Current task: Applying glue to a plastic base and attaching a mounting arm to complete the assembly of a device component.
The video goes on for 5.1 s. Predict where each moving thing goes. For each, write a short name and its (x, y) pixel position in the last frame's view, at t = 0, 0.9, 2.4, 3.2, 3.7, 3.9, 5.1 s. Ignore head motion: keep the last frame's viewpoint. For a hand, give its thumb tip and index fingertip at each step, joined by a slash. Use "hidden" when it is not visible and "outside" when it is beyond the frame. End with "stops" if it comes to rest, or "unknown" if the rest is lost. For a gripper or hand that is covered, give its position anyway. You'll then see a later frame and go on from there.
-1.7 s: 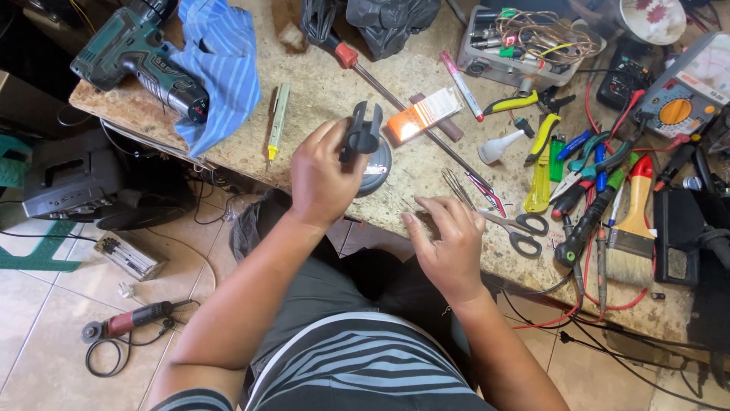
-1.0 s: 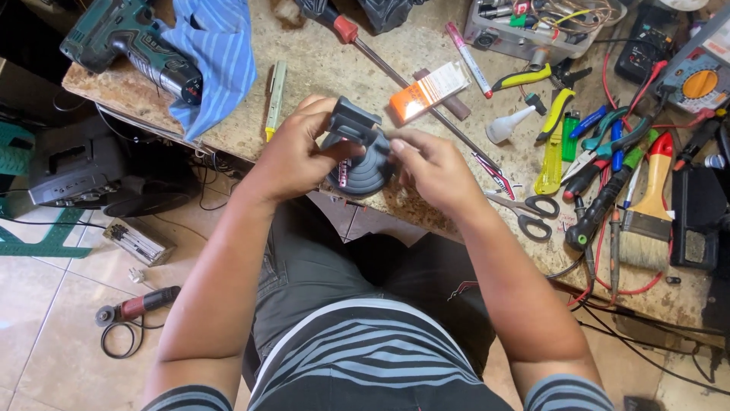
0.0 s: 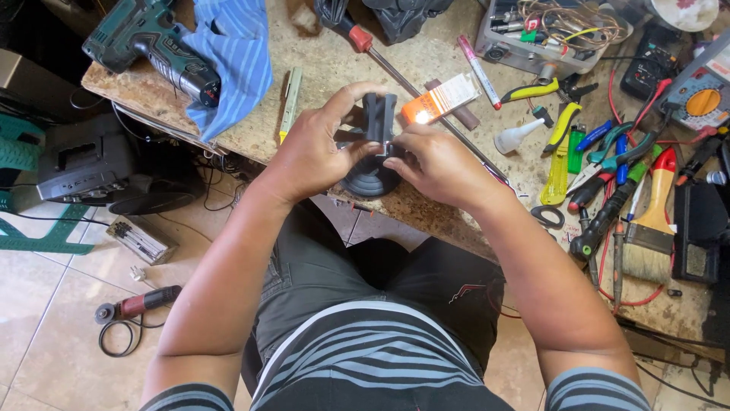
black desktop microphone stand with round base and clip: (373, 151) (372, 151) (377, 150) (375, 151) (364, 134) (365, 122) (370, 144)
left hand: (381, 146)/(384, 84) (384, 148)/(376, 91) (380, 147)/(380, 81) (380, 147)/(380, 84) (396, 109)/(336, 67) (387, 95)/(345, 69) (386, 149)/(364, 111)
right hand: (388, 160)/(392, 145) (385, 162)/(392, 145) (391, 155)/(391, 145) (395, 141)/(396, 159) (409, 198)/(404, 195) (406, 210)/(402, 206) (379, 139)/(393, 139)

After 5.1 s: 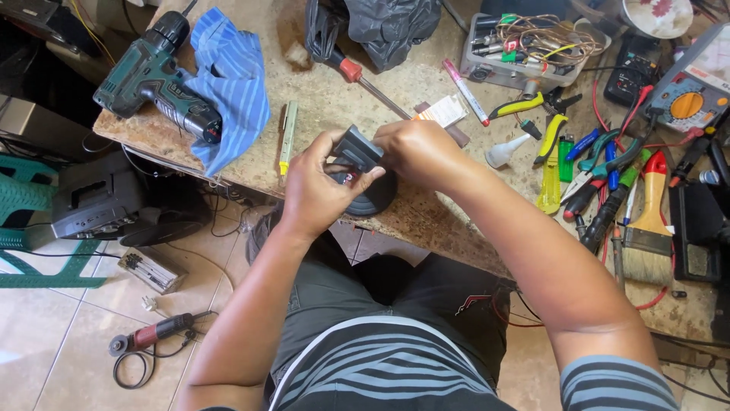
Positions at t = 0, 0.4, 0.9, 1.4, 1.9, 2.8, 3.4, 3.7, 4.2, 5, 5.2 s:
black desktop microphone stand with round base and clip: (364, 169) (363, 170) (364, 169) (364, 162) (361, 164) (350, 166) (368, 151) (370, 177) (373, 191) (365, 195) (363, 194)
left hand: (379, 174)/(356, 140) (381, 175)/(358, 140) (381, 171)/(364, 146) (378, 159)/(356, 120) (378, 164)/(356, 124) (394, 148)/(359, 98) (420, 125)/(380, 72) (420, 156)/(384, 103) (410, 180)/(384, 124) (402, 190)/(384, 127) (402, 187)/(382, 131)
right hand: (373, 162)/(386, 162) (386, 141)/(388, 161) (379, 158)/(369, 147) (376, 159)/(373, 151) (378, 164)/(373, 157) (411, 230)/(407, 223) (404, 284)/(401, 273) (416, 289)/(411, 279) (417, 291)/(413, 279) (411, 293)/(407, 281) (408, 291)/(405, 280)

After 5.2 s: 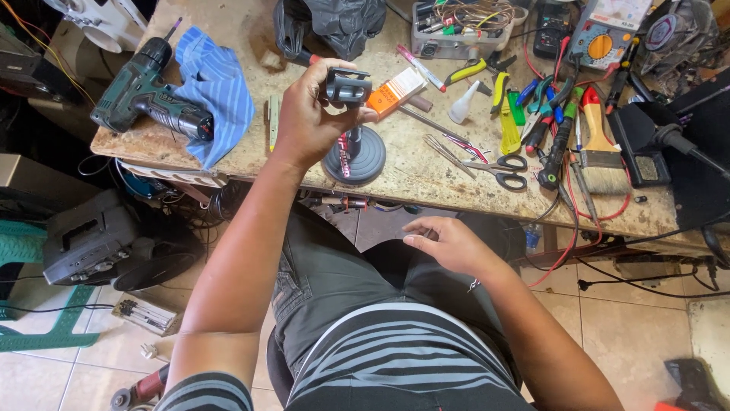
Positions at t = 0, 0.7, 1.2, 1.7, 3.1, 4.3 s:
left hand: (381, 117)/(356, 74) (371, 135)/(356, 103) (378, 115)/(354, 68) (370, 116)/(348, 66) (357, 111)/(376, 57) (346, 133)/(372, 77)
right hand: (407, 239)/(402, 234) (400, 238)/(398, 232) (385, 200)/(383, 200) (350, 140)/(354, 134) (364, 164)/(371, 152) (364, 160)/(370, 148)

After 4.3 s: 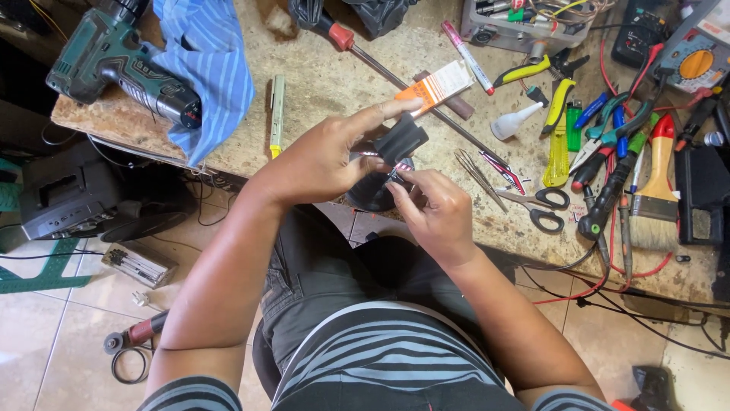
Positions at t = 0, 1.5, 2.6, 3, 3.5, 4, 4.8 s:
black desktop microphone stand with round base and clip: (384, 166) (388, 153) (388, 151) (386, 149) (402, 149) stops
left hand: (374, 164)/(420, 103) (398, 155)/(415, 78) (399, 155)/(413, 78) (398, 155)/(405, 77) (427, 144)/(406, 58) (427, 138)/(392, 71) (423, 136)/(418, 119)
right hand: (389, 186)/(398, 173) (406, 169)/(389, 192) (386, 191)/(401, 167) (391, 184)/(397, 168) (415, 176)/(425, 151) (421, 155)/(424, 115) (455, 225)/(448, 211)

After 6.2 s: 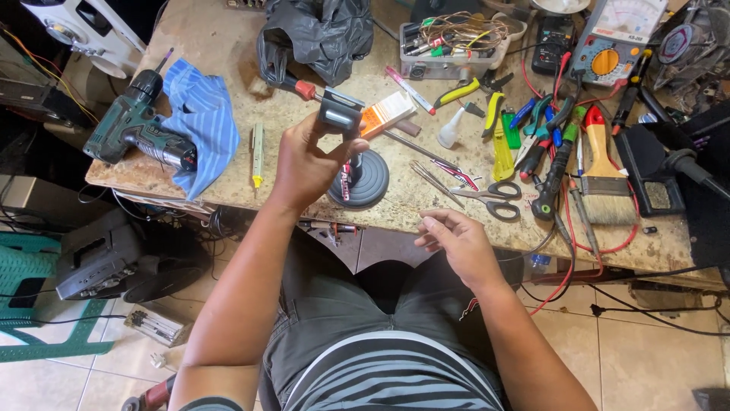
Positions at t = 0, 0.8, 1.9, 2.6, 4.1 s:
left hand: (371, 144)/(359, 127) (353, 147)/(351, 131) (359, 154)/(354, 131) (364, 156)/(359, 138) (364, 151)/(356, 138)
right hand: (427, 220)/(419, 214) (428, 221)/(420, 213) (426, 223)/(419, 216) (372, 183)/(379, 186) (370, 183)/(372, 177)

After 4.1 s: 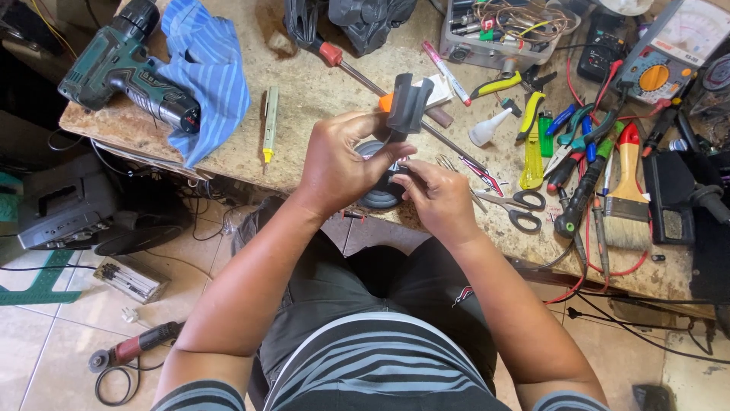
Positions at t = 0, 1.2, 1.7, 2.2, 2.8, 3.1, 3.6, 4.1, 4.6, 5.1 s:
black desktop microphone stand with round base and clip: (389, 151) (392, 150) (388, 149) (386, 152) (387, 155) (385, 160) (384, 160) (384, 160) (385, 160) (362, 140)
left hand: (415, 147)/(407, 130) (415, 145)/(403, 130) (415, 143)/(402, 127) (411, 150)/(398, 136) (414, 153)/(401, 138) (396, 164)/(381, 145) (400, 164)/(384, 149) (400, 165)/(383, 150) (400, 165)/(384, 152) (368, 127)/(360, 90)
right hand: (398, 174)/(400, 167) (392, 179)/(401, 163) (399, 175)/(403, 158) (396, 171)/(400, 158) (398, 172)/(398, 160) (393, 172)/(394, 162) (396, 182)/(403, 161) (402, 163)/(396, 185) (402, 161)/(398, 180) (416, 214)/(407, 215)

